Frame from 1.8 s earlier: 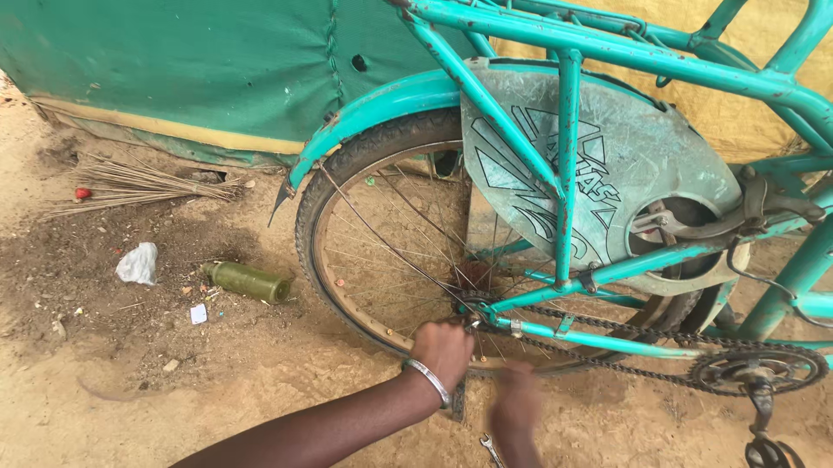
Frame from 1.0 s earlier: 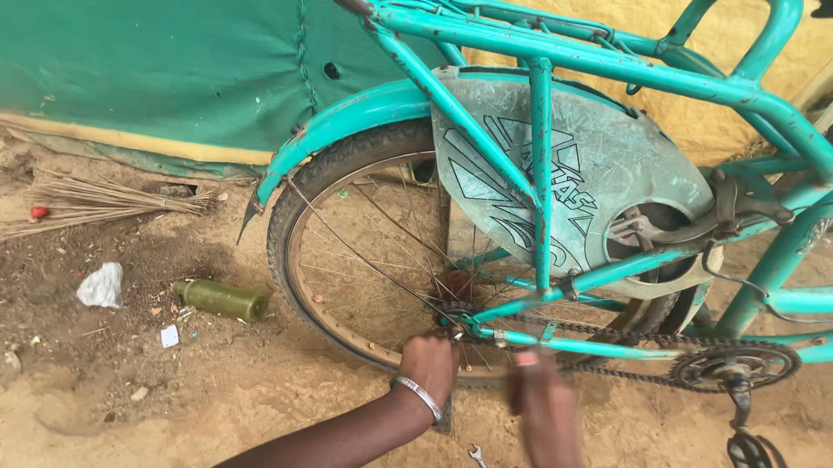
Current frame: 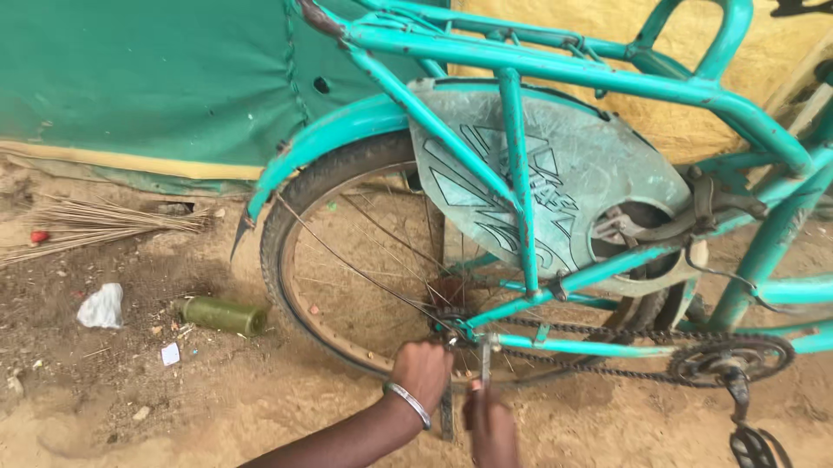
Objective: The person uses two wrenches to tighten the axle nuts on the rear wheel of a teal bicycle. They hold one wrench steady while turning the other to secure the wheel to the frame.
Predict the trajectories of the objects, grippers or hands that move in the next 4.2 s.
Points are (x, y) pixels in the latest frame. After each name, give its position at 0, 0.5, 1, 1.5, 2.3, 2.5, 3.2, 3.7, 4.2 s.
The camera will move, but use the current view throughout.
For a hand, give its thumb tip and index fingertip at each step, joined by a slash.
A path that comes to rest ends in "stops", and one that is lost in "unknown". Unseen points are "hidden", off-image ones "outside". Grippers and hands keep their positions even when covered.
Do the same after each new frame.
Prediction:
shiny silver open-end wrench: (485, 371) (461, 383) (548, 393) (713, 401) (587, 425) (458, 384) (548, 340) (541, 345) (532, 340)
dark steel wrench: (445, 342) (446, 343) (443, 342) (446, 343) (444, 339) (446, 342) (443, 336) (433, 313) (435, 324)
left hand: (439, 360)/(434, 369) (438, 363)/(434, 372) (432, 367)/(425, 377) (439, 366)/(428, 374) (436, 366)/(429, 373) (436, 361)/(431, 369) (442, 346)/(408, 335) (429, 323)/(406, 299) (429, 337)/(403, 319)
right hand: (478, 381)/(467, 395) (470, 382)/(472, 395) (504, 380)/(498, 378) (612, 384)/(588, 366) (505, 379)/(501, 373) (459, 391)/(452, 409) (546, 349)/(527, 368) (537, 355)/(522, 376) (529, 350)/(514, 377)

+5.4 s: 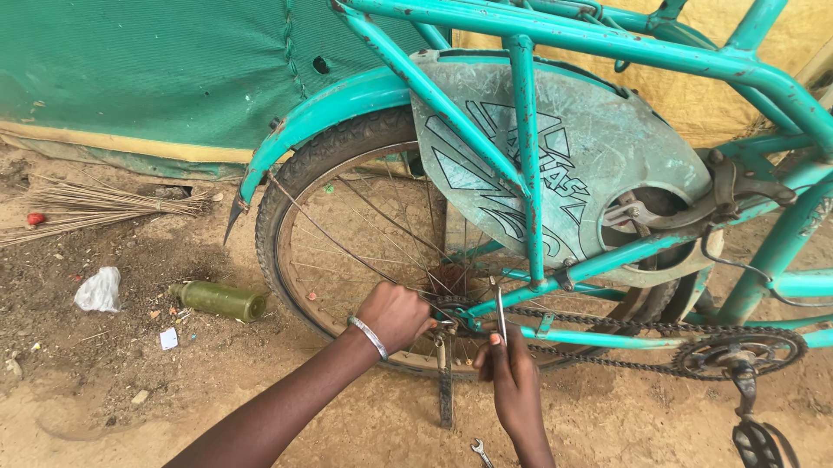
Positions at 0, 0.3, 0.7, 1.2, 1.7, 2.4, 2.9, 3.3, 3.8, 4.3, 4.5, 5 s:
shiny silver open-end wrench: (501, 325) (507, 312) (512, 317) (554, 329) (578, 348) (570, 339) (594, 342) (588, 339) (586, 340) (584, 336) stops
dark steel wrench: (436, 322) (430, 322) (349, 340) (412, 316) (417, 311) (424, 301) (425, 330) (444, 304) (454, 315) (458, 288) (450, 297) (454, 286)
left hand: (432, 325)/(399, 327) (427, 325)/(396, 330) (345, 359)/(328, 362) (416, 323)/(385, 320) (440, 315)/(430, 318) (427, 314)/(421, 299) (435, 310)/(429, 299) (450, 292)/(439, 273) (456, 284)/(463, 280) (458, 273)/(456, 262) (462, 272)/(458, 264) (457, 268)/(458, 255)
right hand: (497, 335)/(482, 336) (504, 317)/(489, 326) (518, 325)/(501, 340) (559, 337)/(537, 351) (584, 357)/(559, 370) (576, 349)/(548, 364) (602, 352)/(569, 366) (596, 350)/(564, 364) (593, 348)/(561, 364) (589, 346)/(560, 362) stops

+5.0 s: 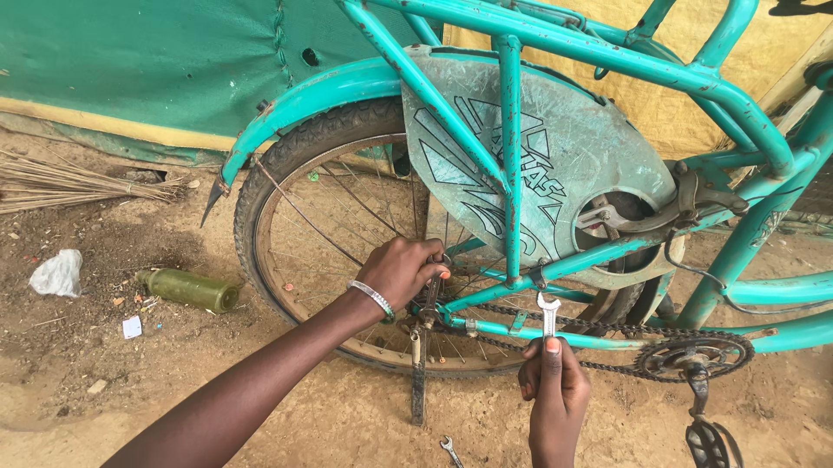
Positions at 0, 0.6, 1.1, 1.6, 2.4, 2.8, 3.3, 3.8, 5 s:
shiny silver open-end wrench: (549, 334) (551, 333) (530, 331) (461, 294) (469, 296) (470, 276) (507, 254) (520, 255) (523, 258)
left hand: (438, 266)/(440, 253) (444, 281)/(439, 270) (445, 274)/(435, 277) (450, 294)/(438, 294) (455, 296)/(443, 297) (453, 294)/(439, 293) (447, 287)/(436, 289) stops
right hand: (556, 341)/(528, 357) (556, 341)/(528, 356) (527, 339)/(505, 347) (466, 303)/(473, 304) (469, 305)/(472, 305) (477, 294)/(480, 297) (497, 286)/(497, 291) (504, 289)/(500, 293) (516, 291)/(510, 307)

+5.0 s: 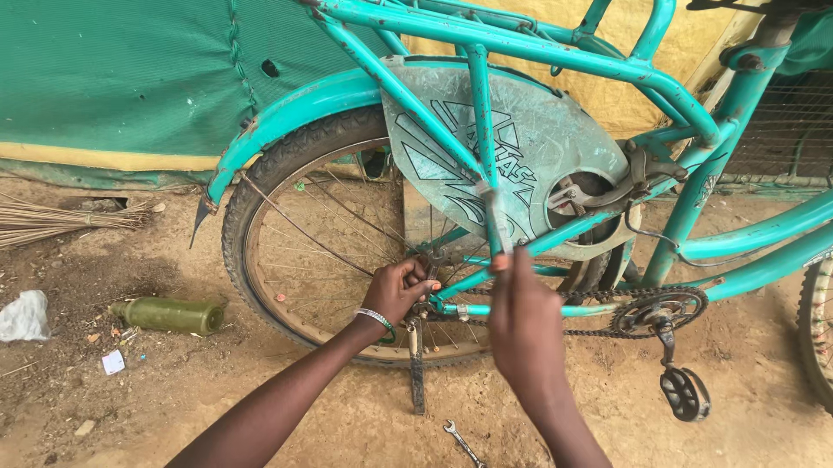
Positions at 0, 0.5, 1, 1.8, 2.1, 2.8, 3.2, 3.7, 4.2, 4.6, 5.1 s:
shiny silver open-end wrench: (502, 242) (506, 241) (513, 251) (531, 235) (465, 261) (506, 240) (508, 243) (502, 249) (473, 266) stops
left hand: (433, 284)/(423, 285) (435, 287)/(423, 288) (436, 286)/(423, 286) (434, 286)/(424, 286) (438, 289)/(424, 288) (440, 295)/(427, 298) (437, 297)/(430, 293) (432, 289)/(433, 276) (437, 291)/(434, 278) (432, 283)/(432, 265) (427, 288)/(425, 279)
right hand: (501, 272)/(496, 287) (498, 271)/(495, 277) (493, 275)/(492, 279) (505, 268)/(497, 267) (467, 285)/(470, 290) (498, 261)/(499, 282) (506, 261)/(501, 278) (502, 266)/(498, 288) (477, 281)/(475, 295) (478, 281)/(475, 299) (483, 282)/(478, 300)

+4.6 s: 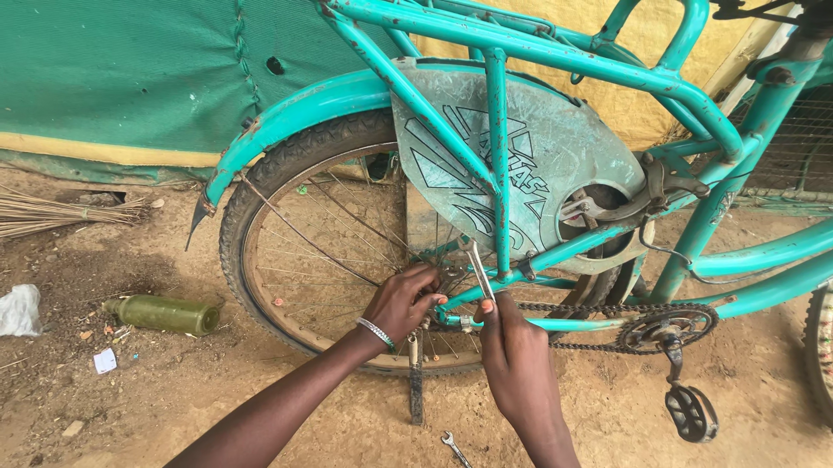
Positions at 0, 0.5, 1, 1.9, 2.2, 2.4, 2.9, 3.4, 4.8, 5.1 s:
shiny silver open-end wrench: (484, 285) (487, 285) (474, 280) (456, 297) (521, 269) (461, 297) (466, 292) (493, 277) (554, 393) (513, 311)
dark steel wrench: (433, 289) (432, 290) (432, 298) (431, 292) (431, 296) (431, 293) (431, 299) (431, 297) (439, 309) (437, 300)
left hand: (437, 296)/(438, 277) (431, 301)/(430, 292) (442, 303)/(429, 297) (440, 305)/(427, 301) (433, 302)/(425, 301) (432, 302)/(425, 300) (433, 306)/(427, 302) (432, 305)/(426, 301) (438, 315)/(431, 309) (437, 315)/(431, 312)
right hand: (488, 302)/(483, 320) (493, 303)/(486, 321) (469, 306)/(473, 305) (465, 316)/(469, 310) (501, 301)/(501, 304) (460, 315)/(467, 320) (468, 308)/(473, 320) (489, 316)/(492, 321) (510, 365)/(514, 347) (504, 353)/(504, 338)

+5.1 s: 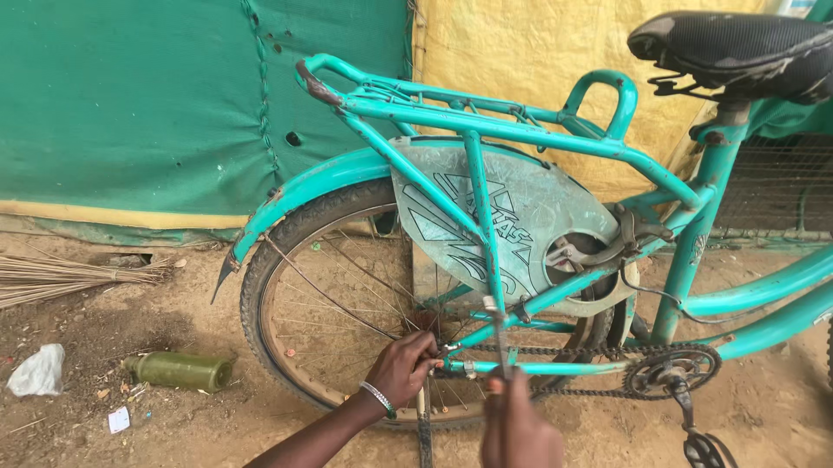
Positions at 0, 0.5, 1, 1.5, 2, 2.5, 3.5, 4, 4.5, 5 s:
shiny silver open-end wrench: (504, 358) (548, 383) (517, 398) (462, 359) (578, 361) (571, 359) (553, 355) (547, 356) (532, 355) (534, 357)
dark steel wrench: (435, 351) (438, 354) (435, 354) (429, 344) (422, 336) (412, 348) (400, 355) (398, 357) (403, 364) (425, 365)
left hand: (436, 365)/(430, 362) (437, 367)/(431, 362) (429, 361)/(428, 360) (433, 360)/(425, 356) (420, 347)/(418, 332) (412, 355)/(408, 343) (393, 363)/(371, 361) (394, 357)/(381, 363) (385, 360)/(376, 362) (412, 350)/(393, 348)
right hand: (497, 398)/(498, 384) (508, 382)/(503, 380) (493, 395)/(490, 389) (470, 386)/(478, 381) (566, 378)/(545, 387) (558, 377)/(539, 386) (543, 373)/(523, 387) (539, 373)/(519, 388) (524, 372)/(505, 384) (526, 374)/(507, 387)

